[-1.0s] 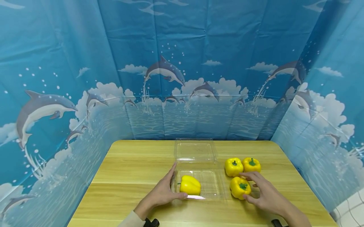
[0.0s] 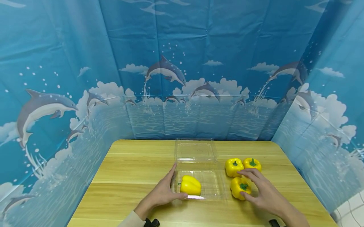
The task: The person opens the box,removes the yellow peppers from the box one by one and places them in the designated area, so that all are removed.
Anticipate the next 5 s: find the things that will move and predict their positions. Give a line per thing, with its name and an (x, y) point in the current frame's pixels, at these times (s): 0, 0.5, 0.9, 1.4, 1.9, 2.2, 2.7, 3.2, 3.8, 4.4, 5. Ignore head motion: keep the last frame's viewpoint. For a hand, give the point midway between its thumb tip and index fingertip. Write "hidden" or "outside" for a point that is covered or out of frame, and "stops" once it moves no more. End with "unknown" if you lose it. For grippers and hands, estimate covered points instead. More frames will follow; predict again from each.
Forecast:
right hand: (243, 183) (240, 183) (236, 183) (229, 183) (220, 183) (217, 183) (212, 184) (207, 182) (202, 180) (194, 178) (189, 177)

